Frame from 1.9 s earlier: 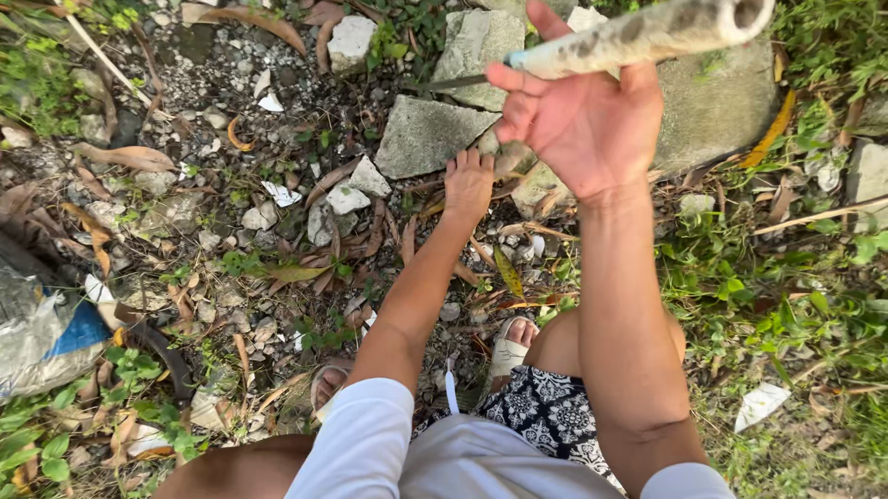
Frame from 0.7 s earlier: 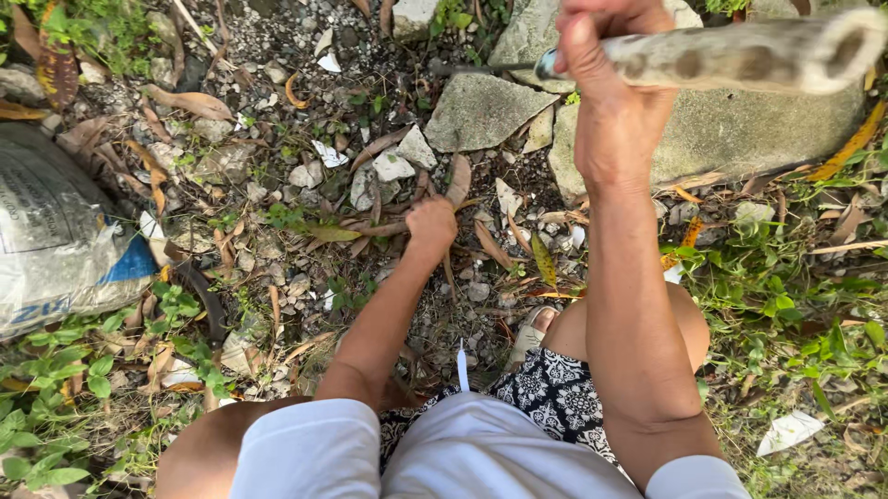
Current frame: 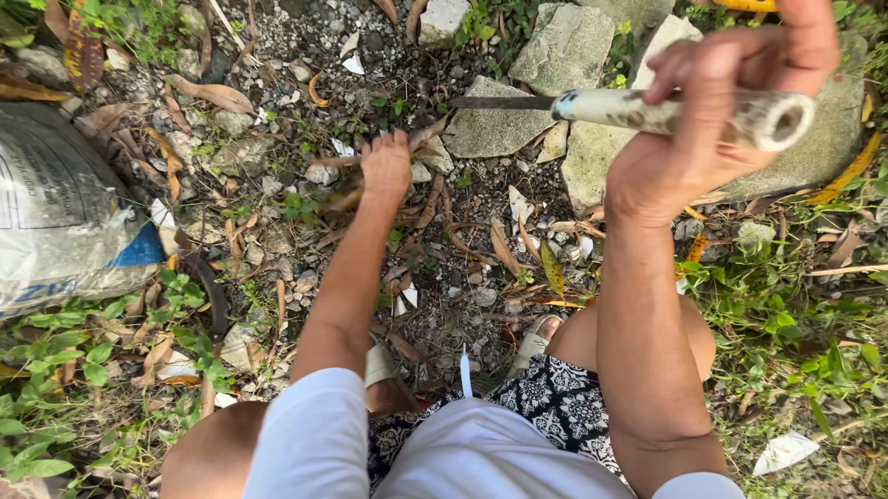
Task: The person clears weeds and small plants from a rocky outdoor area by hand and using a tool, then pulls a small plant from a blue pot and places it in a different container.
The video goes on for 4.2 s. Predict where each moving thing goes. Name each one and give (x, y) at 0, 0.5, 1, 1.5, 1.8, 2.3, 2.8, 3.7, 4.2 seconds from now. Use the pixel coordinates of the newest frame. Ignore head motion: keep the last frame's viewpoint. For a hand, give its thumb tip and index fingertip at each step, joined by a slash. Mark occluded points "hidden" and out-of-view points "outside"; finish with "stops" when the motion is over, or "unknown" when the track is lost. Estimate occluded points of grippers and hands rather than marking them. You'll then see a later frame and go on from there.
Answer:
machete with white pipe handle: (583, 107) (574, 117) (560, 125) (514, 150) (488, 161) (460, 172) (393, 232) (391, 286) (385, 294)
bunch of dry brown and yellow leaves: (377, 169) (402, 221) (361, 220) (308, 223) (142, 335) (117, 381) stops
handful of dry leaves and twigs: hidden hidden (375, 234) (375, 234) (375, 234) (375, 234) (359, 237) (231, 256) (107, 321)
left hand: (397, 154)/(396, 138) (436, 212)/(429, 200) (374, 224)/(363, 199) (317, 234)/(321, 209) (166, 338)/(159, 329) (282, 222)/(281, 208) (344, 245)/(341, 228) (249, 256)/(250, 277) (173, 303)/(177, 305)
right hand: (704, 50)/(767, 12) (768, 124)/(777, 42) (714, 88)/(721, 39) (585, 144)/(596, 101) (540, 168)/(552, 125) (516, 188)/(532, 143) (354, 316)/(350, 294) (403, 344)/(362, 328) (412, 318)/(364, 287)

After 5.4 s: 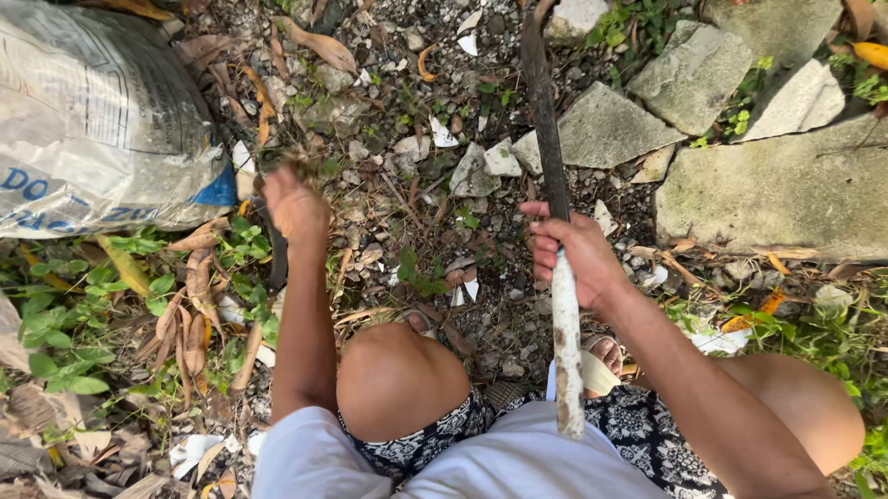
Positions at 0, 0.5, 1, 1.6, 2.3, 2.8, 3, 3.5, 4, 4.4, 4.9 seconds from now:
machete with white pipe handle: (561, 236) (548, 246) (537, 241) (535, 246) (536, 248) (533, 239) (534, 238) (529, 238) (527, 224) (525, 206) (433, 85)
small green weed: (419, 274) (419, 274) (419, 274) (419, 274) (419, 274) (419, 274) (443, 285) (428, 258) hidden hidden hidden
left hand: (309, 193)/(295, 170) (322, 157)/(338, 165) (371, 230)/(398, 210) (405, 214)/(412, 211) (463, 216)/(476, 212) (416, 281)/(444, 271) (431, 283)/(448, 277) (421, 266)/(430, 255) (196, 324)/(178, 297) (518, 164)/(504, 187) (444, 64)/(450, 74)
right hand: (539, 229)/(520, 212) (534, 231)/(514, 226) (519, 229)/(506, 222) (519, 231)/(506, 223) (518, 235)/(507, 224) (515, 229)/(504, 218) (515, 231)/(505, 218) (510, 230)/(502, 219) (508, 216)/(498, 203) (511, 184)/(520, 160) (492, 172)/(520, 99)

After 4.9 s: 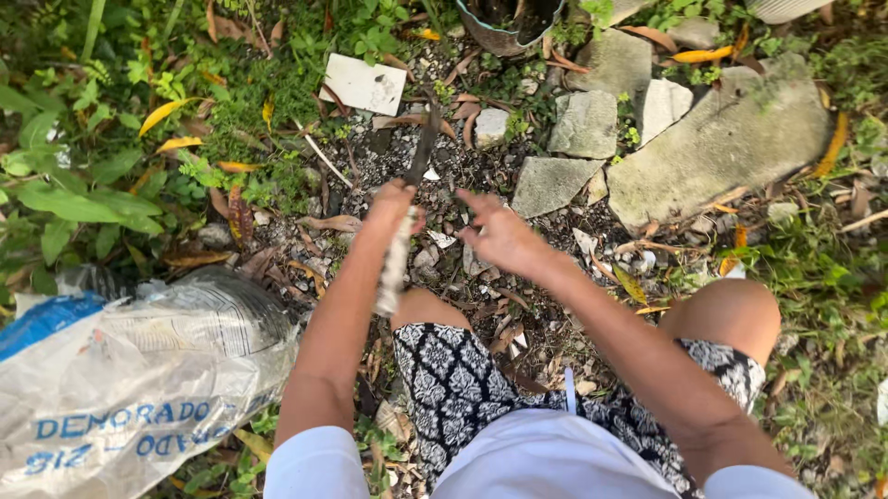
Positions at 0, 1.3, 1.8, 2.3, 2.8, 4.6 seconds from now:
machete with white pipe handle: (408, 208) (403, 135) (402, 132) (402, 135) (333, 100) (385, 38)
left hand: (410, 192)/(417, 196) (439, 118)/(433, 120) (433, 111)/(424, 119) (427, 111)/(420, 118) (364, 87)/(360, 82) (427, 20)/outside
right hand: (463, 236)/(461, 185) (578, 43)/(573, 8) (569, 39)/(559, 4) (566, 45)/(557, 10) (566, 58)/(563, 18) outside

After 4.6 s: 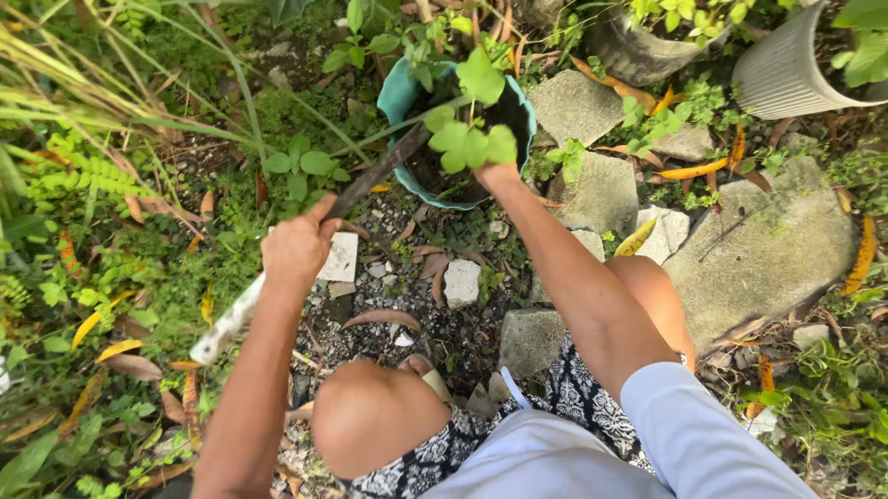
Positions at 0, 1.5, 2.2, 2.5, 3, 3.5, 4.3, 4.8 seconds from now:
machete with white pipe handle: (298, 243) (268, 178) (284, 224) (300, 262) (290, 274) (354, 250) (438, 247) (453, 294)
left hand: (338, 220)/(329, 197) (317, 174)/(304, 175) (353, 223)/(340, 212) (351, 243)/(343, 236) (338, 257)/(332, 248) (396, 237)/(389, 218) (454, 223)/(453, 218) (458, 259)/(475, 254)
right hand: (497, 126)/(485, 120) (541, 161)/(553, 129) (530, 152)/(533, 108) (526, 153)/(534, 110) (526, 155)/(534, 114) (526, 147)/(530, 105) (521, 130)/(520, 124) (525, 130)/(523, 124)

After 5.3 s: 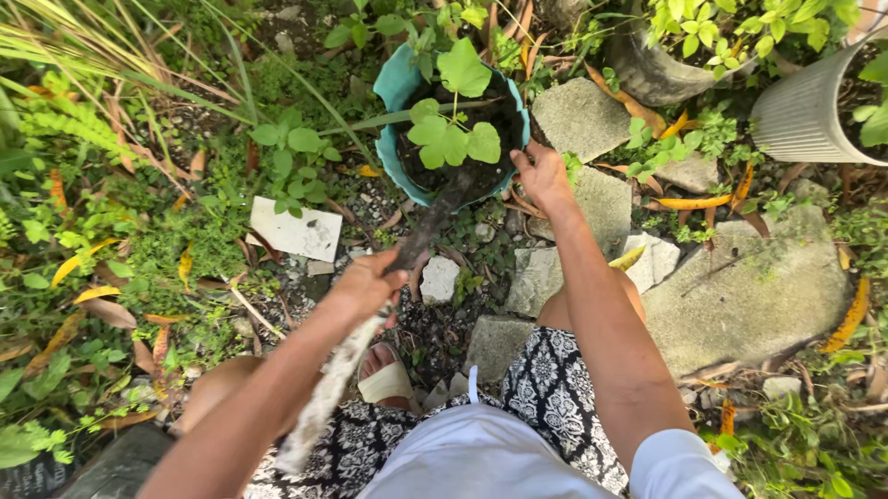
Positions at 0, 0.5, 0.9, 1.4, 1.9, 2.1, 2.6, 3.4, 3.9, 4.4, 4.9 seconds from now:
machete with white pipe handle: (384, 291) (383, 307) (307, 289) (343, 296) (337, 305) (345, 292) (338, 288) (319, 262) (278, 195) (253, 202) (305, 84)
left hand: (408, 278)/(410, 249) (392, 283)/(405, 264) (342, 264)/(349, 256) (367, 276)/(373, 277) (360, 274)/(369, 260) (365, 264)/(375, 250) (370, 265)/(377, 251) (340, 237)/(346, 217) (299, 185)/(319, 154) (280, 187)/(298, 163) (343, 90)/(336, 88)
right hand: (514, 153)/(515, 142) (511, 155)/(513, 144) (506, 153)/(506, 143) (507, 152)/(508, 143) (508, 150)/(509, 145) (507, 153)/(508, 146) (508, 153)/(512, 163) (512, 152)/(517, 161) (512, 156)/(513, 161) (514, 155)/(515, 151) (510, 156)/(512, 152)

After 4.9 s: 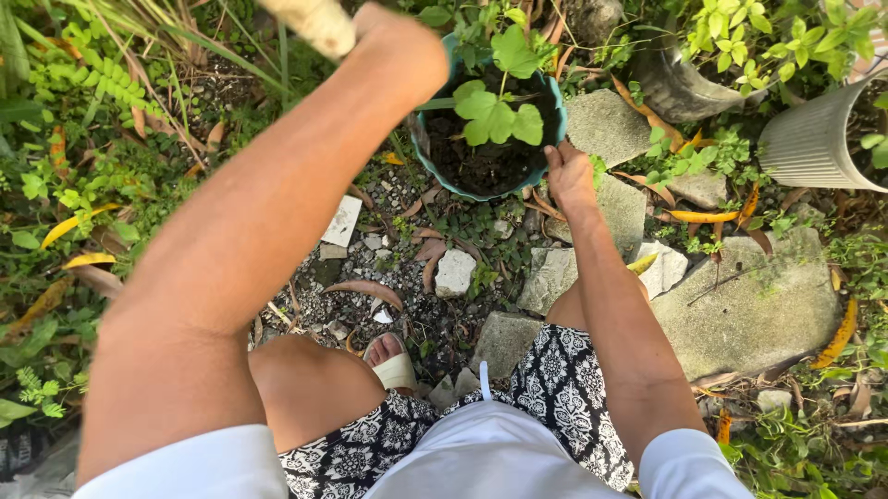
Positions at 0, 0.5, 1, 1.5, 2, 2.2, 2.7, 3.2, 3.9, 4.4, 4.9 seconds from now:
machete with white pipe handle: (368, 49) (287, 175) (343, 191) (345, 192) (180, 277) (266, 318) (378, 228) (419, 189) (387, 216) (379, 227) (391, 243)
broad-leaved green weed: (326, 118) (326, 118) (326, 118) (326, 118) (326, 118) (326, 118) (326, 118) (326, 118) (309, 125) (304, 127) (249, 99)
left hand: (405, 59)/(397, 56) (341, 171)/(343, 158) (373, 174)/(384, 155) (380, 175)/(382, 168) (214, 268)/(214, 246) (278, 309)/(279, 292) (377, 195)/(395, 186) (372, 214)/(379, 200) (365, 189)/(364, 184) (367, 194)/(364, 189) (337, 203)/(337, 196)
right hand: (547, 150)/(549, 146) (552, 148)/(553, 150) (551, 149)/(551, 151) (549, 152)/(551, 158) (554, 160)/(558, 166) (556, 169)/(562, 181) (370, 281)/(377, 205) (423, 196)/(433, 184) (381, 241)/(376, 237) (367, 258)/(354, 258) (380, 288)/(365, 279)

